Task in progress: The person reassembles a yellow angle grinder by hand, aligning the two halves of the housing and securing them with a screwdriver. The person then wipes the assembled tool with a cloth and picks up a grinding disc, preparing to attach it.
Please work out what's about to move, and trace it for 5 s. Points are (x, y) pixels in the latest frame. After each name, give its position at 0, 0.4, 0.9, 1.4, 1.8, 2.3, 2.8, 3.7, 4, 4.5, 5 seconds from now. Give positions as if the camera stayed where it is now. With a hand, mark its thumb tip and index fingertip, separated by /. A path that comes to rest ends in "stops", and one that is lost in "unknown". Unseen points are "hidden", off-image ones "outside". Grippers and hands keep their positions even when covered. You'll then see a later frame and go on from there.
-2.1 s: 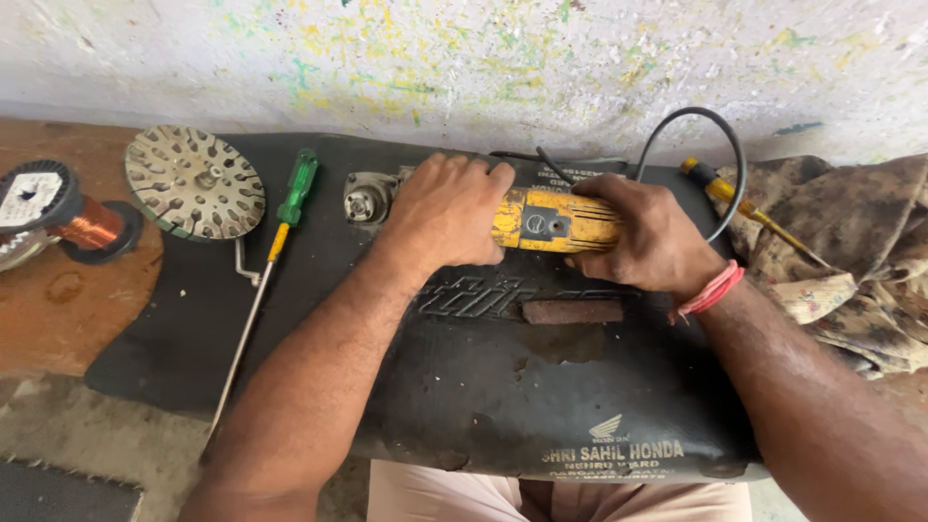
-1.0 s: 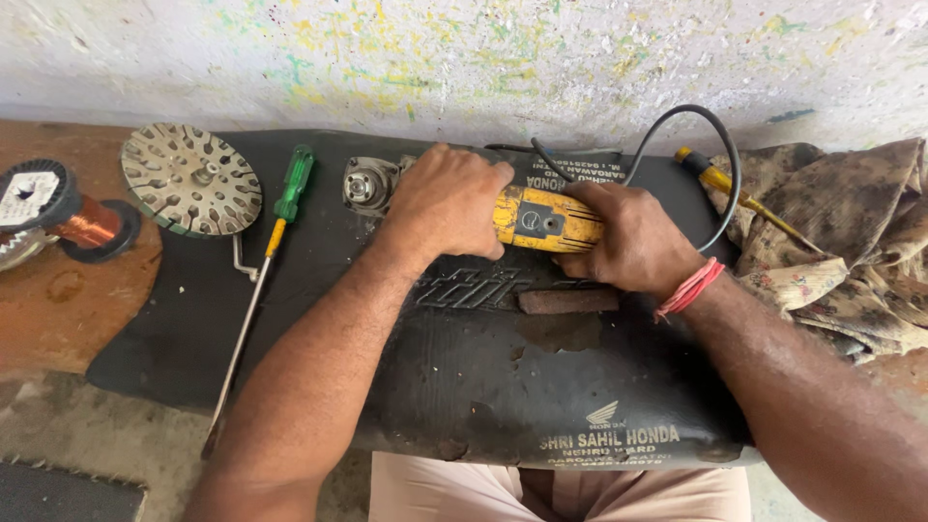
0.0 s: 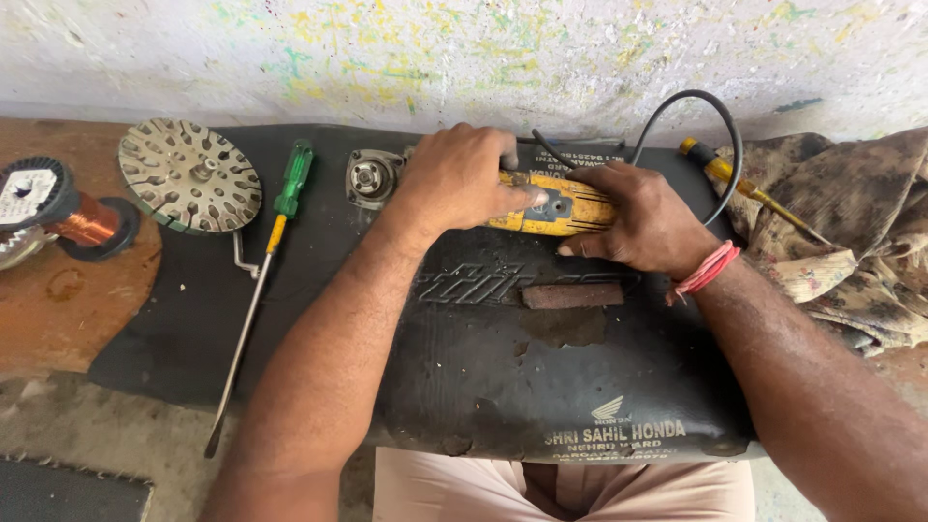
yellow angle grinder: (505, 196) (508, 194) (506, 195) (490, 191) (558, 199) (565, 198) (565, 197) (591, 199) (567, 196) (572, 210) (573, 211)
yellow and black screwdriver: (745, 188) (745, 188) (745, 188) (745, 188) (745, 188) (745, 188) (745, 188) (745, 188) (745, 188) (745, 188) (697, 149)
left hand: (539, 206)/(504, 170) (538, 218)/(507, 167) (532, 217)/(509, 169) (415, 86)/(396, 72) (436, 180)/(447, 142) (465, 183)/(439, 157) (461, 180)/(456, 144) (464, 221)/(458, 157) (461, 220)/(455, 150) (472, 233)/(465, 169) (487, 246)/(488, 162)
right hand: (567, 259)/(573, 177) (568, 254)/(574, 175) (564, 255)/(571, 176) (568, 246)/(575, 175) (649, 243)/(651, 178) (662, 245)/(663, 181) (659, 243)/(662, 180) (443, 176)/(471, 156) (620, 101)/(629, 81) (748, 154)/(750, 137) (725, 173)/(731, 162)

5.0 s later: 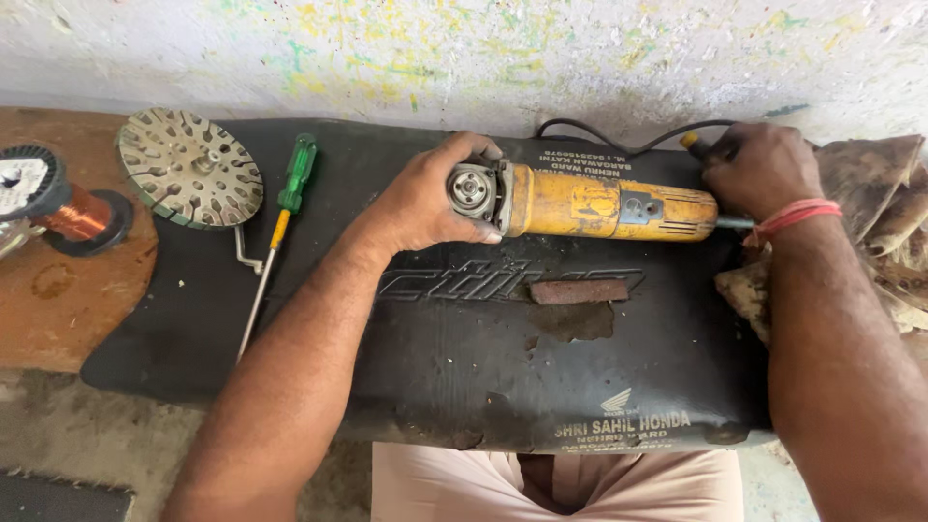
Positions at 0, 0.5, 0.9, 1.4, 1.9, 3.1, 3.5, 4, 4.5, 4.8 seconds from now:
yellow angle grinder: (580, 206) (598, 205) (628, 202) (625, 205) (627, 205) (625, 202) (616, 205) (611, 203) (619, 198) (625, 204)
yellow and black screwdriver: (699, 148) (764, 74) (741, 91) (620, 96) (628, 95) (596, 134) (592, 136) (597, 132) (631, 118) (633, 102)
left hand: (494, 240)/(497, 156) (514, 235)/(510, 163) (555, 234)/(544, 158) (554, 198)/(558, 180) (554, 199)/(555, 185) (561, 239)/(537, 176) (560, 238)/(533, 179) (562, 237)/(531, 181) (561, 237)/(532, 176) (554, 224)/(537, 160)
right hand: (721, 172)/(726, 162) (750, 102)/(772, 86) (789, 86)/(874, 23) (619, 82)/outside (613, 101)/(715, 3) outside/(627, 67) outside/(625, 65) outside/(651, 60) outside/(670, 22) (667, 47)/outside

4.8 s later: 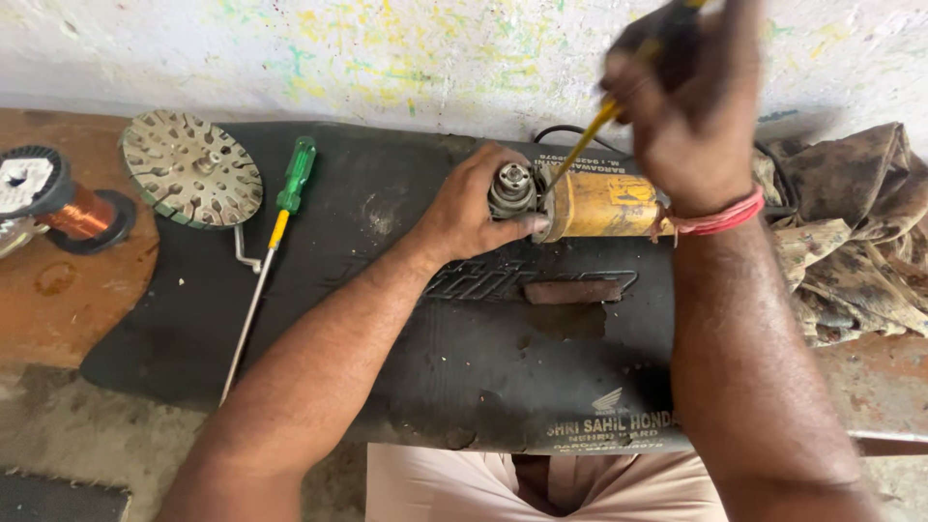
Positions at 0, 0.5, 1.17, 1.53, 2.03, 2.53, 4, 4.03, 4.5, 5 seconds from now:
yellow and black screwdriver: (612, 104) (628, 73) (651, 66) (655, 68) (632, 68) (613, 54) (562, 75) (565, 75) (599, 83) hidden
left hand: (543, 225)/(526, 162) (544, 227)/(536, 151) (548, 226)/(532, 164) (548, 227)/(534, 166) (549, 233)/(521, 175) stops
right hand: (646, 52)/outside (611, 55)/outside (600, 65)/outside (600, 79)/outside (585, 49)/(605, 1) outside (548, 6)/(562, 39) unknown

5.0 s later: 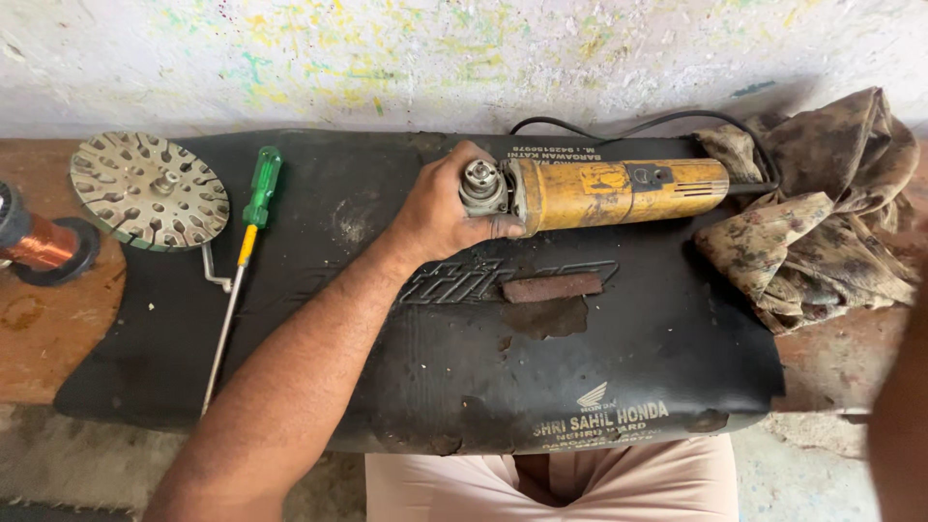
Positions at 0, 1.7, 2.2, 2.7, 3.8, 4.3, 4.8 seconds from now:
yellow angle grinder: (594, 193) (579, 193) (544, 210) (544, 208) (509, 208) (475, 193) (545, 204)
dirty floral cloth: (812, 215) hidden (727, 189) (724, 192) (720, 200) (710, 205) (731, 194)
left hand: (521, 232)/(491, 176) (491, 235)/(473, 180) stops

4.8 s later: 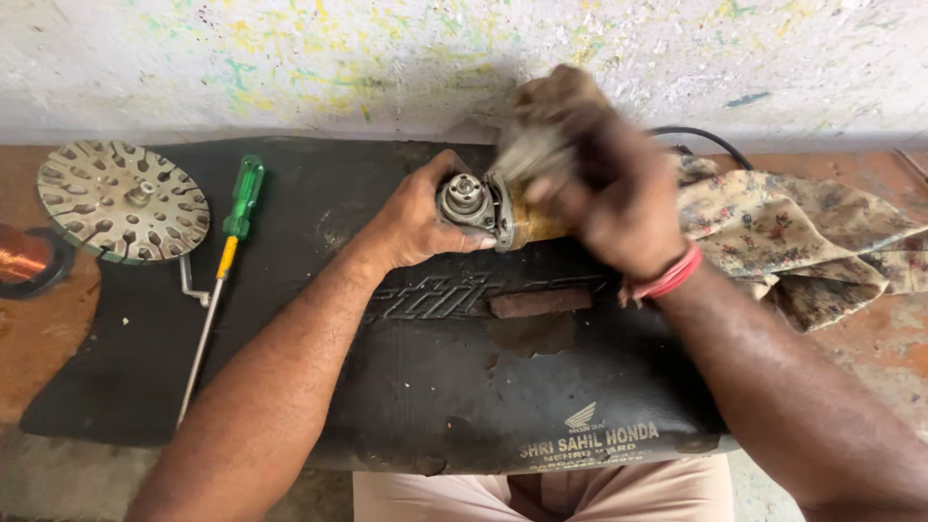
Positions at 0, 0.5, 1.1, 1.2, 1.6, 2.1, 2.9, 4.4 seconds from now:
yellow angle grinder: (539, 218) (464, 203) (468, 203) (541, 218) (459, 204) (463, 202) (463, 206) (496, 222)
left hand: (484, 244)/(469, 189) (484, 246)/(474, 186) (482, 251)/(471, 190) (481, 249)/(470, 191) (480, 251)/(470, 190) (482, 246)/(473, 189) (487, 250)/(475, 190) (454, 204)/(456, 188)
right hand: (540, 176)/(547, 146) (484, 230)/(487, 180) (509, 228)/(503, 213) (537, 184)/(531, 179) (507, 237)/(499, 210) (498, 217)/(493, 179) (500, 236)/(493, 186) (491, 222)/(497, 189)

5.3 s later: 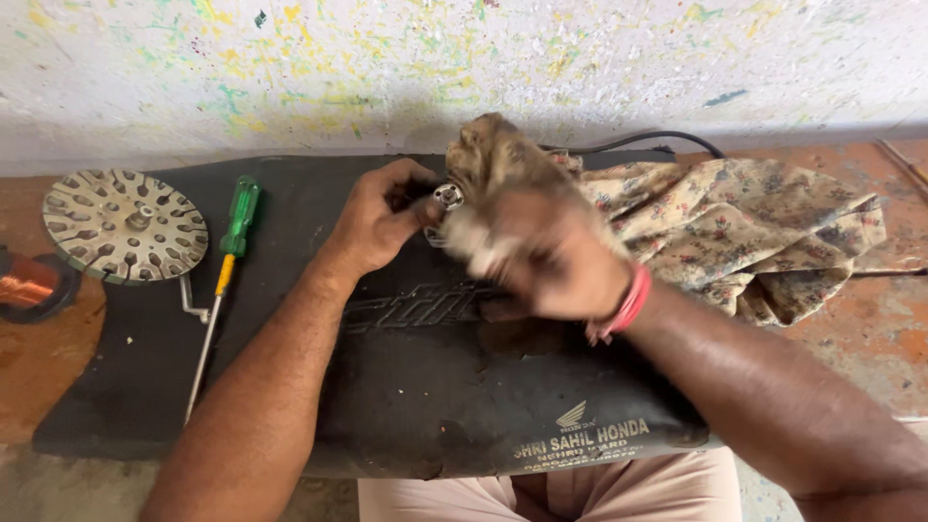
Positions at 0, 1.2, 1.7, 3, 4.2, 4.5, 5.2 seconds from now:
dirty floral cloth: (689, 220) (694, 217) (711, 212) (704, 218) (709, 216) (652, 223) (627, 219)
left hand: (438, 206)/(436, 188) (476, 303)/(529, 206) (546, 278)/(550, 219) (458, 294)/(529, 191) (607, 328)/(615, 158) (527, 243)/(531, 99) (543, 176)/(548, 157)
right hand: (493, 245)/(483, 257) (520, 155)/(506, 166) (525, 178)/(504, 145) (519, 183)/(518, 173) (600, 95)/(581, 133) (694, 38)/(656, 71) (672, 67)/(638, 23)

